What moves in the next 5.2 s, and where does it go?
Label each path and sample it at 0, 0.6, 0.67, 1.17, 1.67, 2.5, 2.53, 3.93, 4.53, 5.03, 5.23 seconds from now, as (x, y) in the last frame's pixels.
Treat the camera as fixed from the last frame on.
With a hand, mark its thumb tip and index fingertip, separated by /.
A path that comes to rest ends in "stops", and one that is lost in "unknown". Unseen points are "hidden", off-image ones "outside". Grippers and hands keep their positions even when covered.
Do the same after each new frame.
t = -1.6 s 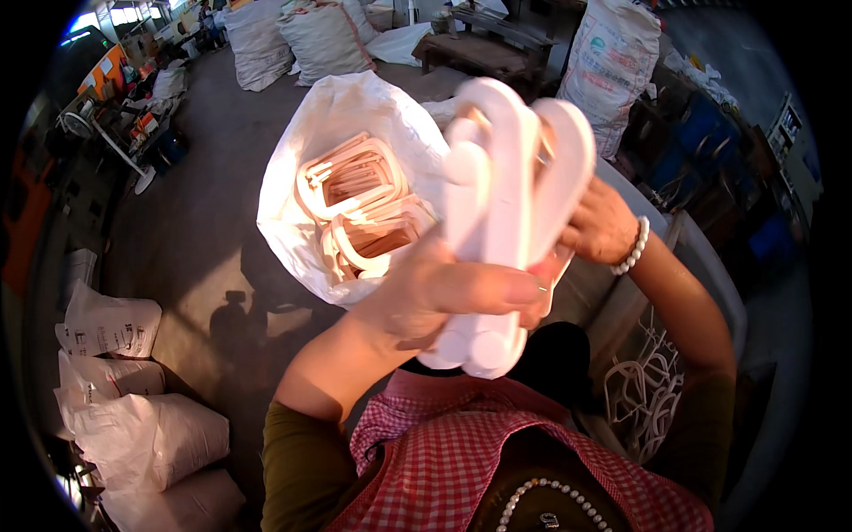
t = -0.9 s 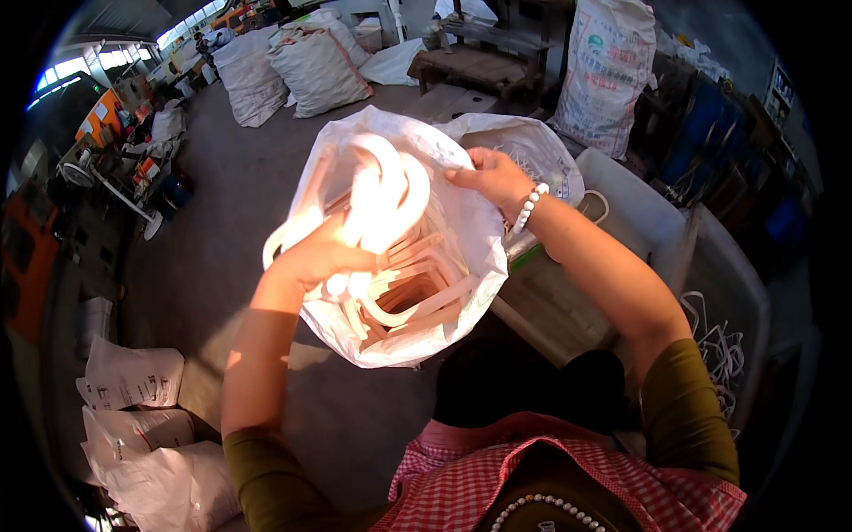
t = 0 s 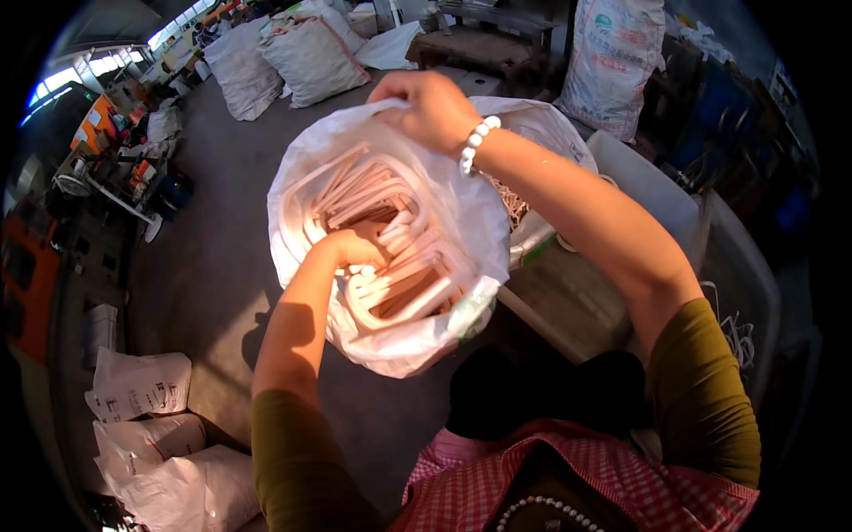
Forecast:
bundle of pink plastic handles: (373, 213) (357, 192) (347, 205) (355, 210) (370, 223) stops
white woven sack with green print: (389, 242) (398, 233) (398, 233) (378, 235) (346, 252) stops
bunch of pink U-shaped plastic handles: hidden hidden hidden hidden (608, 207) (552, 280) (551, 289) (563, 298) (665, 225) (609, 291) (587, 308)
left hand: (391, 264)/(392, 246) (341, 243)/(336, 234) (298, 230)/(289, 221) (259, 203)/(255, 202) (599, 351)/(608, 334) (584, 324)/(586, 310) (584, 324)/(586, 310) (587, 332)/(585, 319) (603, 287)/(593, 282) (574, 218)/(618, 247) (586, 234)/(594, 241)
right hand: (381, 120)/(381, 103) (368, 209)/(350, 176) (351, 213)/(337, 177) (321, 248)/(325, 210) (590, 132)/(584, 130) (540, 299)/(544, 292) (538, 311)/(542, 304) (571, 306)/(573, 302) (683, 198)/(671, 200) (654, 321)/(641, 302) (621, 353)/(606, 340)

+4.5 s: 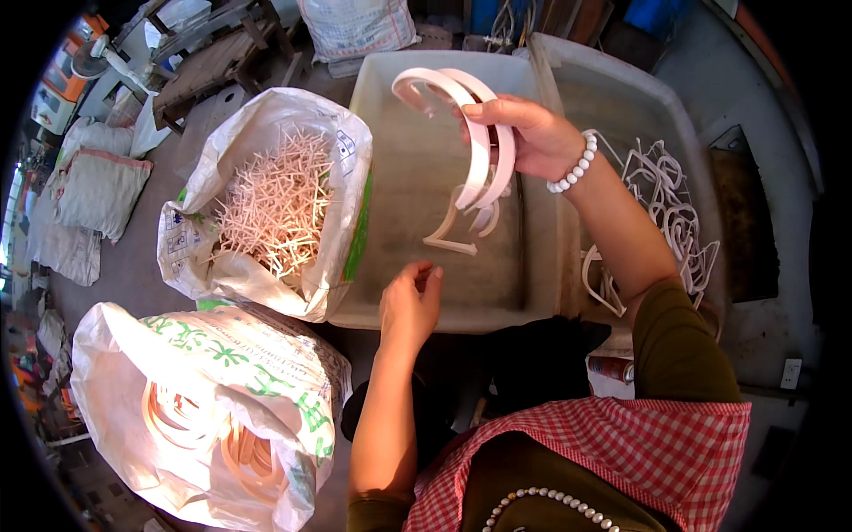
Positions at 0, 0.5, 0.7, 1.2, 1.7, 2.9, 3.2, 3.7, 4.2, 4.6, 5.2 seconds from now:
bunch of pink U-shaped plastic handles: (473, 146) (446, 277) (439, 297) (419, 334) (450, 353) (396, 301) (386, 302) (391, 304) (451, 268) (434, 276) (426, 281)
left hand: (439, 271)/(426, 266) (335, 242)/(419, 226) (371, 237)/(390, 232) (408, 267)/(419, 274) (472, 377)/(476, 373) (371, 282)/(371, 281) (346, 263)/(357, 266) (340, 251)/(349, 255) (332, 244)/(363, 239) (414, 277)/(403, 239) (445, 280)/(440, 259)
right hand: (471, 105)/(455, 116) (513, 322)/(481, 303) (501, 348)/(476, 338) (493, 369)/(461, 351) (472, 215)/(464, 166) (549, 241)/(541, 229) (520, 251)/(517, 239) (505, 113)/(510, 122) (547, 154)/(533, 163) (448, 218)/(438, 225) (400, 223)/(391, 201)

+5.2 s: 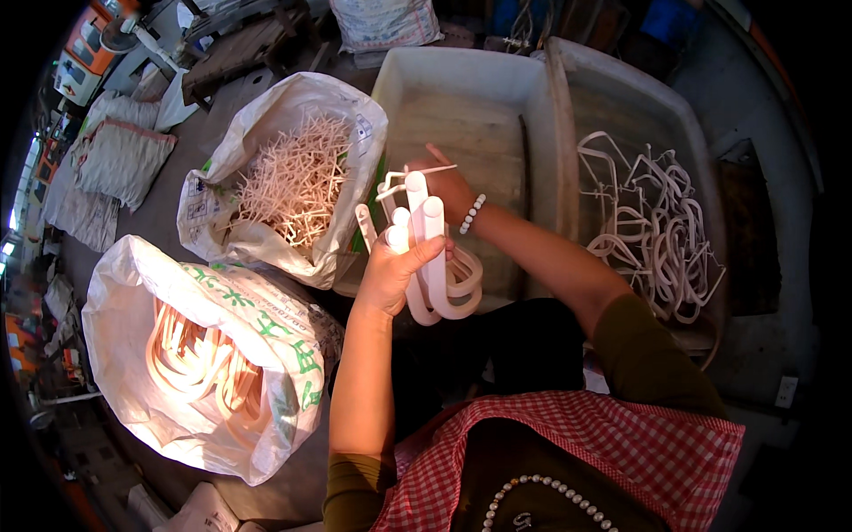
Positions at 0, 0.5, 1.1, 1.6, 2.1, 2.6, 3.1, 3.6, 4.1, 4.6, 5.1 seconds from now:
bunch of pink U-shaped plastic handles: (429, 253) (428, 283) (407, 250) (407, 269) (433, 187) (427, 221) (436, 291) (397, 310) (357, 228) (331, 265) (377, 232)
left hand: (440, 241)/(439, 225) (492, 330)/(495, 302) (435, 253)/(429, 237) (399, 238)/(398, 223) (280, 306)/(334, 235) (262, 364)/(299, 286) (282, 499)/(337, 387) (351, 481)/(314, 423) (258, 434)/(247, 379) (236, 258)/(279, 215) (340, 196)/(352, 161)
right hand: (409, 198)/(402, 177) (444, 161)/(451, 170) (337, 116)/(347, 74) (405, 310)/(385, 272) (442, 261)/(428, 253) (446, 259)/(419, 259) (422, 302)/(400, 284) (412, 286)/(397, 289) (389, 304)/(385, 301) (347, 341)/(332, 322) (369, 358)/(358, 340)

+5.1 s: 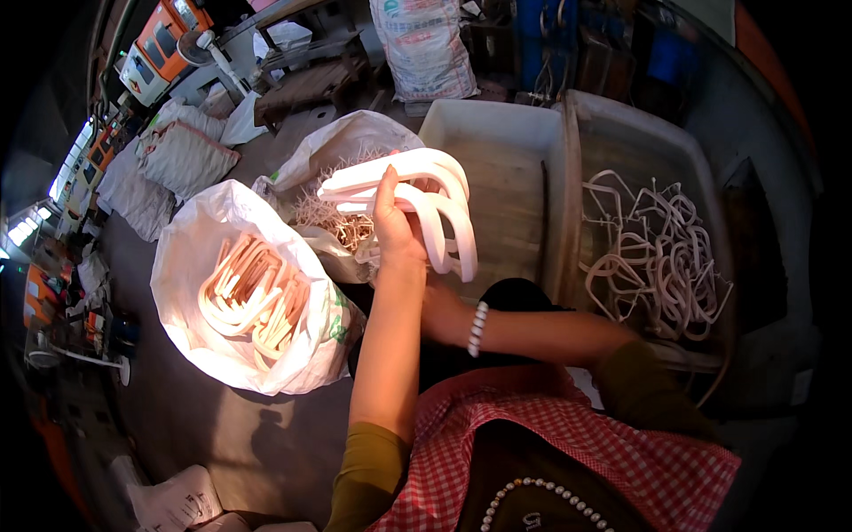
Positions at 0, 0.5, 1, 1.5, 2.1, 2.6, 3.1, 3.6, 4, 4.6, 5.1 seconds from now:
bunch of pink U-shaped plastic handles: (410, 202) (440, 233) (457, 227) (459, 226) (472, 228) (430, 220) (397, 238) (391, 231) (404, 228) (417, 234) (427, 235)
black cloth: hidden hidden hidden hidden hidden hidden hidden (563, 324) (562, 325) (455, 205) (461, 212)
left hand: (390, 167)/(398, 155) (448, 215)/(456, 212) (460, 210)/(460, 211) (469, 207)/(466, 208) (486, 221)/(483, 217) (454, 223)/(447, 212) (421, 244)/(416, 235) (411, 238)/(403, 227) (423, 226)/(415, 218) (446, 234)/(434, 226) (449, 220)/(437, 212)
right hand: (393, 308)/(386, 293) (464, 210)/(454, 204) (483, 216)/(476, 222) (491, 212)/(483, 216) (499, 195)/(486, 191) (433, 185)/(435, 182) (407, 188)/(404, 193) (568, 325)/(572, 314) (572, 339)/(577, 323) (443, 194)/(455, 190) (461, 186)/(453, 182)

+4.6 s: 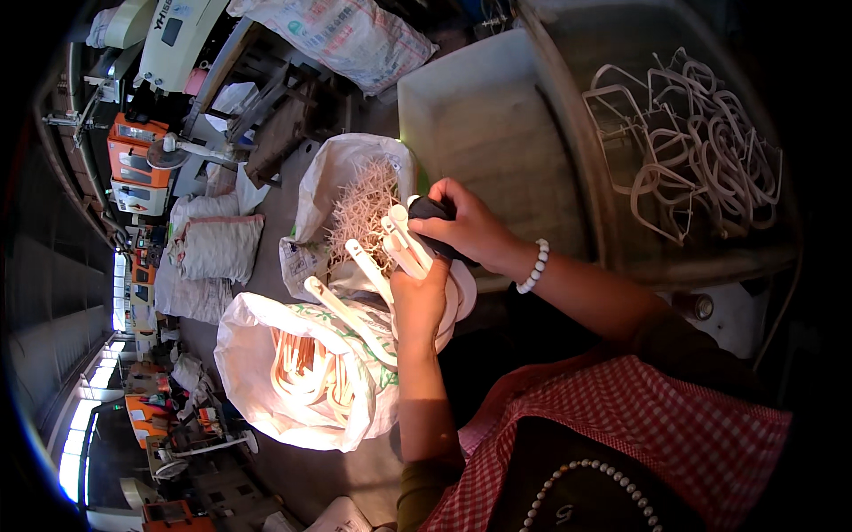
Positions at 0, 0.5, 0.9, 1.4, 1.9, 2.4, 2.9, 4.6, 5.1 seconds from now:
bunch of pink U-shaped plastic handles: (415, 266) (424, 265) (434, 262) (414, 262) (413, 277) (436, 266) (434, 273) (400, 292) (314, 379)
black cloth: (437, 223) (446, 227) (455, 212) (603, 266) (608, 262) (432, 202) (439, 213) hidden hidden
left hand: (444, 255)/(431, 246) (436, 244)/(427, 232) (448, 248)/(437, 231) (435, 263)/(424, 248) (428, 271)/(418, 253) (458, 253)/(450, 240) (453, 257)/(445, 242) (406, 287)/(394, 253) (335, 395)/(289, 345)
right hand: (415, 223)/(428, 208) (430, 205)/(423, 199) (443, 188)/(449, 178) (615, 261)/(614, 253) (616, 260)/(618, 250) (464, 238)/(456, 218) (431, 217)/(435, 201) (448, 344)/(424, 246) (364, 445)/(333, 311)

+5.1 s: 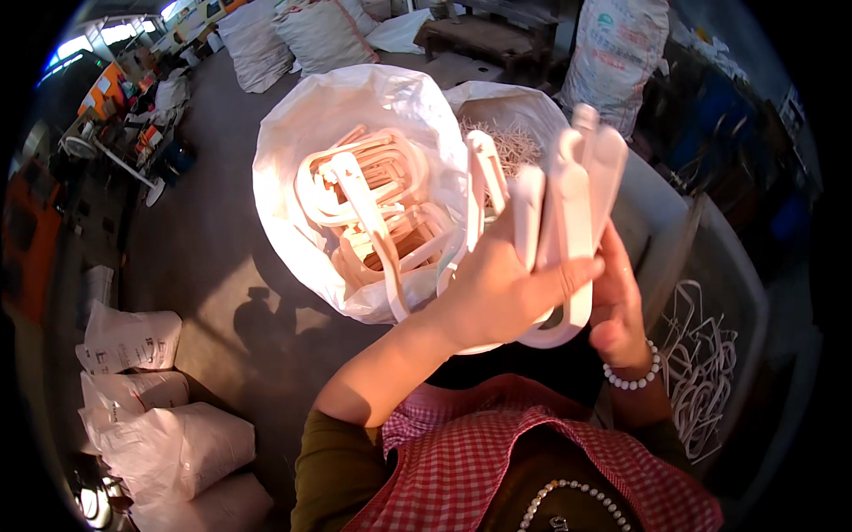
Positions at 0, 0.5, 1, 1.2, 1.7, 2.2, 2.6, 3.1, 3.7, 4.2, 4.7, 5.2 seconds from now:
white woven sack with green print: (362, 194) (362, 194) (370, 206) (370, 206) (366, 212) (378, 213) (356, 229) (376, 217) (370, 205) (372, 208) (382, 172) (387, 185)
bunch of pink U-shaped plastic handles: (539, 226) (370, 218) (367, 232) (376, 245) (383, 249) (394, 241) (385, 250) (383, 267) (383, 248) (391, 256) (402, 204) (402, 204)
left hand: (590, 268)/(572, 181) (429, 260)/(432, 218) (416, 284)/(407, 255) (419, 305)/(417, 276) (429, 277)/(438, 233) (475, 270)/(465, 267) (435, 312)/(439, 296) (319, 283)/(308, 282) (291, 255)/(287, 257) (283, 257)/(279, 262) (269, 193)/(270, 193) (248, 214)/(248, 213)
right hand: (614, 342)/(586, 205) (508, 267)/(510, 232) (460, 253)/(464, 234) (470, 246)/(473, 235) (460, 291)/(455, 279) (461, 265)/(457, 269) (415, 232)/(424, 206) (344, 286)/(332, 238) (357, 271)/(374, 251) (344, 290)/(381, 300) (433, 157)/(454, 130) (443, 119)/(447, 132)

